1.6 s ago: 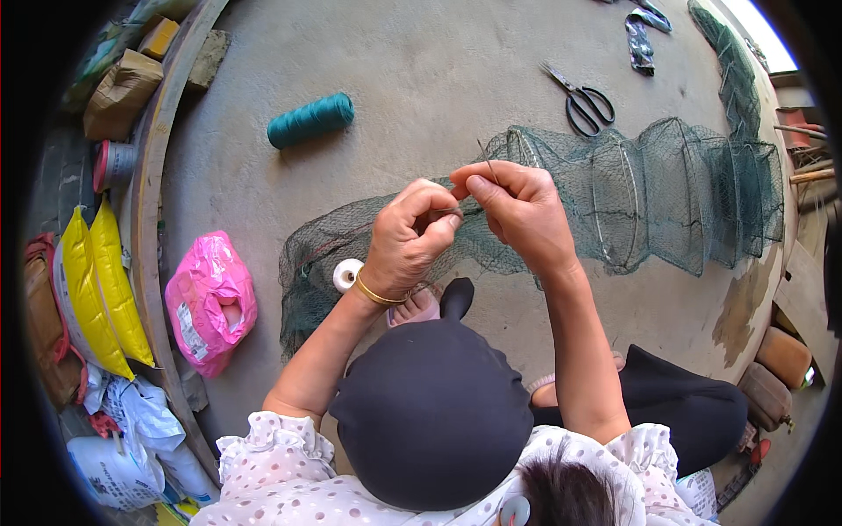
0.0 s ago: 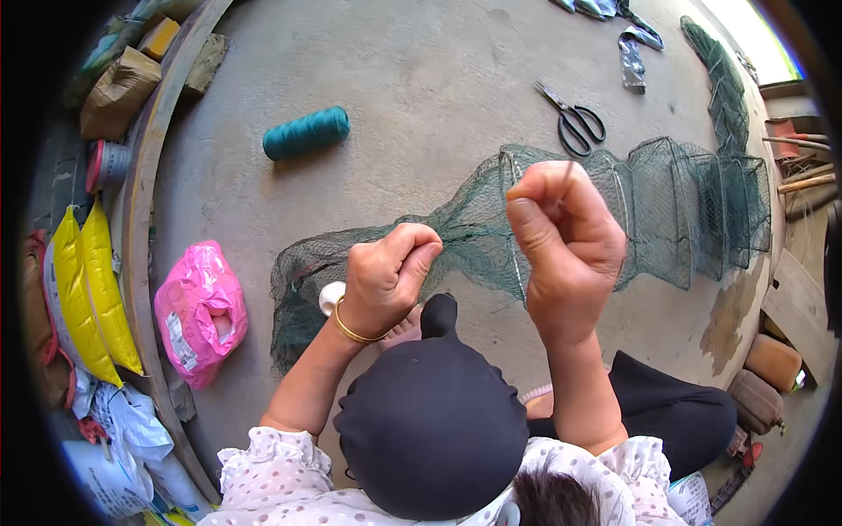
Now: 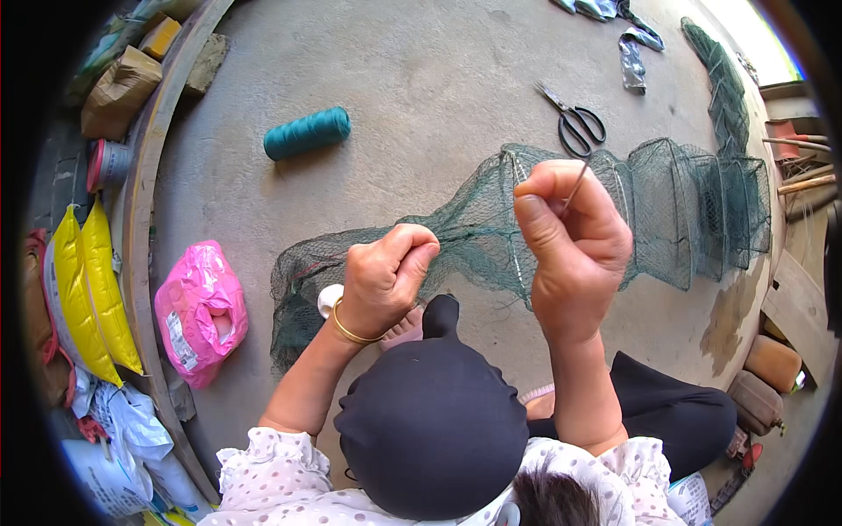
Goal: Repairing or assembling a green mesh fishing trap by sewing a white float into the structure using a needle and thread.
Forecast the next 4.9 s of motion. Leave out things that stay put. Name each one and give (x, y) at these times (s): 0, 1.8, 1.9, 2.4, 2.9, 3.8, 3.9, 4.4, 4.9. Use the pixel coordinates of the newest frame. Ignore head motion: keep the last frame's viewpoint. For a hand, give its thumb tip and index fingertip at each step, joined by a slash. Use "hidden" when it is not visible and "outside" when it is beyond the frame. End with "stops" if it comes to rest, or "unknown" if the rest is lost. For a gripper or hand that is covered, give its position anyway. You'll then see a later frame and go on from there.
green mesh fishing trap: (500, 221) (475, 241) (475, 241) (475, 241) (457, 232) (432, 253) (432, 253) (432, 253) (448, 249)
white round float: (330, 301) (330, 301) (330, 301) (330, 301) (339, 277) (275, 340) (275, 340) (334, 357) (302, 389)
metal needle with green thread: (576, 185) hidden hidden hidden (335, 289) (282, 329) (274, 335) (260, 326) (283, 271)
left hand: (434, 246)/(432, 241) (306, 269)/(297, 249) (263, 316)/(258, 305) (267, 373)/(280, 376) (244, 350)/(246, 350) (235, 365)/(254, 315) (250, 352)/(258, 314) (290, 374)/(275, 333) (367, 359)/(355, 351)
right hand: (516, 196)/(520, 196) (773, 141)/(770, 165) (758, 156)/(754, 173) (736, 160)/(732, 162) (356, 292)/(355, 276) (287, 364)/(278, 330) (288, 362)/(274, 328) (266, 348)/(274, 339) (280, 294)/(289, 301)

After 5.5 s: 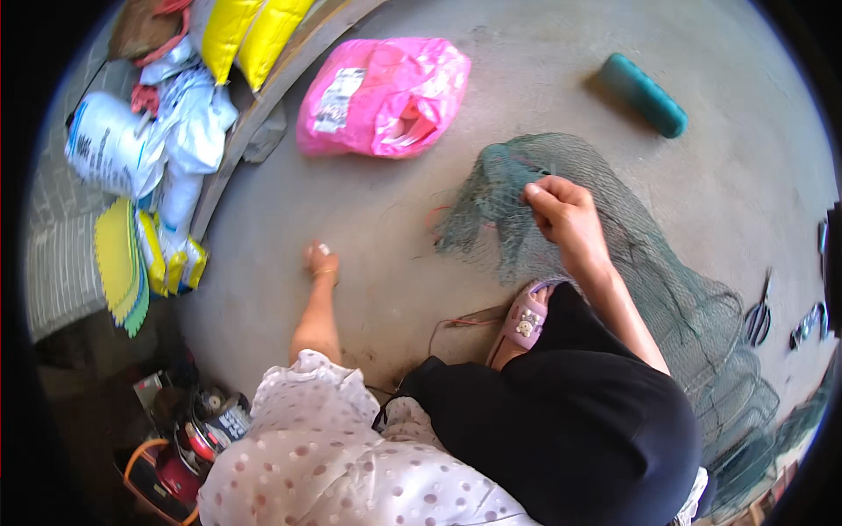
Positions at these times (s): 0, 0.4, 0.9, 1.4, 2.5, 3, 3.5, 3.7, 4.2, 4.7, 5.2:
green mesh fishing trap: (664, 302) (678, 312) (695, 315) (686, 321) (711, 350) (694, 353) (696, 363) (702, 362) stops
white round float: (322, 251) (452, 280) (574, 186) (601, 187) (711, 323) (715, 353) (707, 351) (710, 356) (706, 368) (697, 366) (695, 371)
metal needle with green thread: (511, 209) (473, 242) (418, 291) (543, 190) (643, 262) hidden hidden hidden (726, 420) (725, 409) (721, 405)
left hand: (345, 250)/(329, 237) (441, 291)/(434, 253) (551, 200)/(550, 168) (554, 199)/(568, 178) (622, 301)/(640, 303) (711, 318)/(708, 339) (703, 336)/(707, 338) (698, 352)/(713, 343) (689, 370)/(703, 343) (686, 364)/(686, 350) (682, 375)/(690, 342)
right hand: (537, 186)/(533, 201) (496, 206)/(503, 213) (420, 309)/(435, 310) (556, 205)/(568, 172) (641, 281)/(651, 274) (655, 297)/(662, 280) unknown

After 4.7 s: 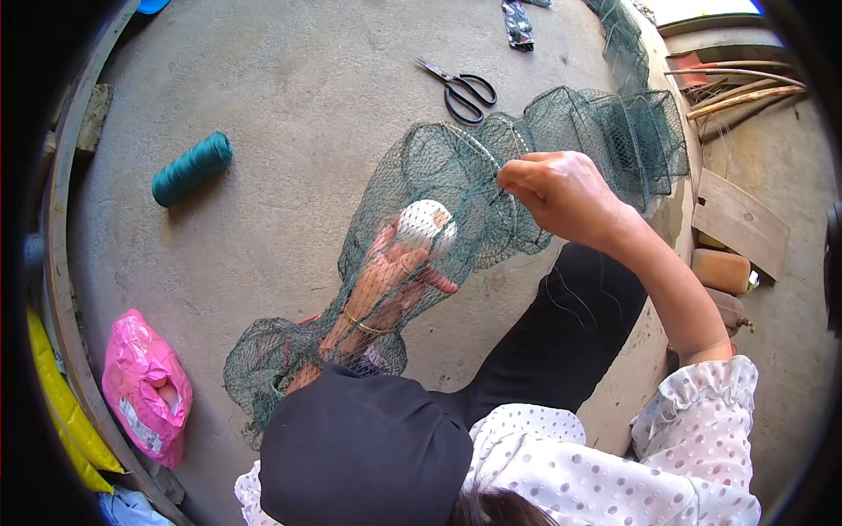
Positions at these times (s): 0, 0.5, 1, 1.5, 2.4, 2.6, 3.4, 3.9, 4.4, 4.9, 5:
green mesh fishing trap: (454, 191) (454, 190) (437, 192) (444, 200) (440, 206) (448, 203) (443, 219) (432, 224) (438, 222) (434, 228) (435, 230)
white round float: (426, 229) (430, 233) (422, 246) (414, 235) (436, 240) (444, 240) (439, 255) (431, 262) (443, 261) (444, 269) (442, 273)
metal needle with green thread: (499, 195) (489, 201) (480, 208) (471, 215) hidden hidden (462, 287) hidden hidden hidden hidden
left hand: (417, 245)/(423, 222) (428, 252)/(413, 216) (438, 275)/(395, 223) (427, 260)/(390, 221) (349, 319)/(400, 250) (332, 320)/(405, 259) (360, 327)/(424, 275) (391, 311)/(402, 254) (414, 282)/(400, 244) (379, 289)/(394, 265) (355, 295)/(404, 283)
right hand: (519, 187)/(511, 183) (503, 182)/(497, 181) (472, 218)/(468, 213) (480, 209)/(472, 202) (485, 214)/(476, 207) (498, 215)/(485, 211) (486, 246)/(473, 243) (484, 251)/(476, 249) (484, 259)/(477, 257) (478, 254)/(472, 248) (476, 253)/(471, 248)

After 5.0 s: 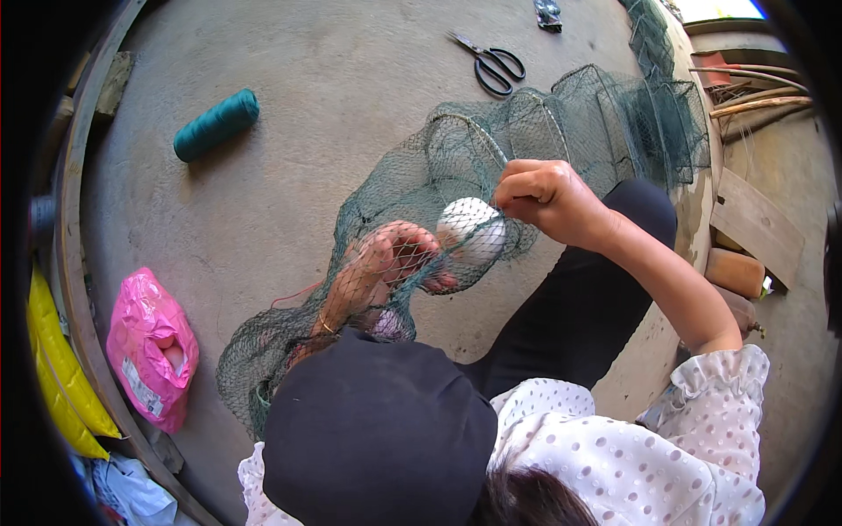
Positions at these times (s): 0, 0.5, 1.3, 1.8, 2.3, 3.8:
white round float: (471, 229) (474, 226) (464, 213) (466, 214) (459, 220) (470, 218)
left hand: (383, 238)/(431, 235) (403, 296)/(451, 248) (412, 259)/(430, 240) (415, 255)/(432, 237) (414, 242)/(416, 222) (442, 253)/(449, 189)
right hand: (506, 211)/(502, 204) (505, 211)/(497, 203) (497, 210)/(492, 205) (501, 211)/(493, 203) (497, 214)/(489, 208) (501, 200)/(482, 191)

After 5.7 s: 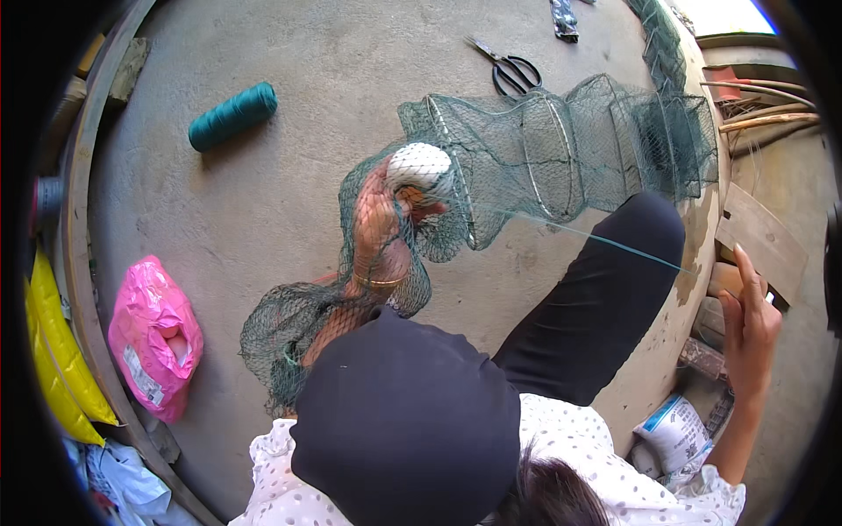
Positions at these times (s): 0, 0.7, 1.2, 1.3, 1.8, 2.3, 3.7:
green mesh fishing trap: (460, 178) (454, 181) (449, 177) (444, 177) (449, 173) (458, 165) (456, 161)
white round float: (420, 174) (396, 195) (396, 211) (392, 215) (407, 215) (458, 208) (462, 211)
metal needle with green thread: (768, 299) (757, 245) (461, 192) (453, 188) (457, 185) hidden hidden
left hand: (404, 220)/(429, 170) (367, 224)/(402, 173) (354, 225)/(393, 175) (352, 228)/(392, 182) (352, 225)/(409, 178) (380, 207)/(419, 182) (426, 240)/(442, 187)
right hand: (731, 285)/(732, 271) (748, 260)/(743, 244) (520, 206)/(483, 185) (514, 199)/(477, 181) (513, 187)/(483, 176) (492, 169)/(488, 157) (489, 184)/(474, 172)

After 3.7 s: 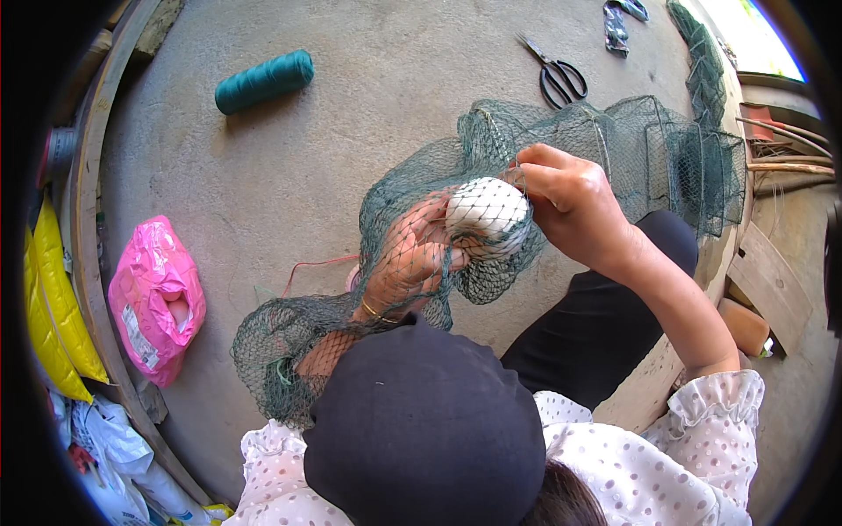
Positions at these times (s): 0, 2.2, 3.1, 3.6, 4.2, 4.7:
green mesh fishing trap: (493, 168) hidden (466, 191) (583, 173) (597, 150) (579, 149)
white round float: (488, 217) hidden (398, 205) (547, 185) (565, 160) (546, 178)

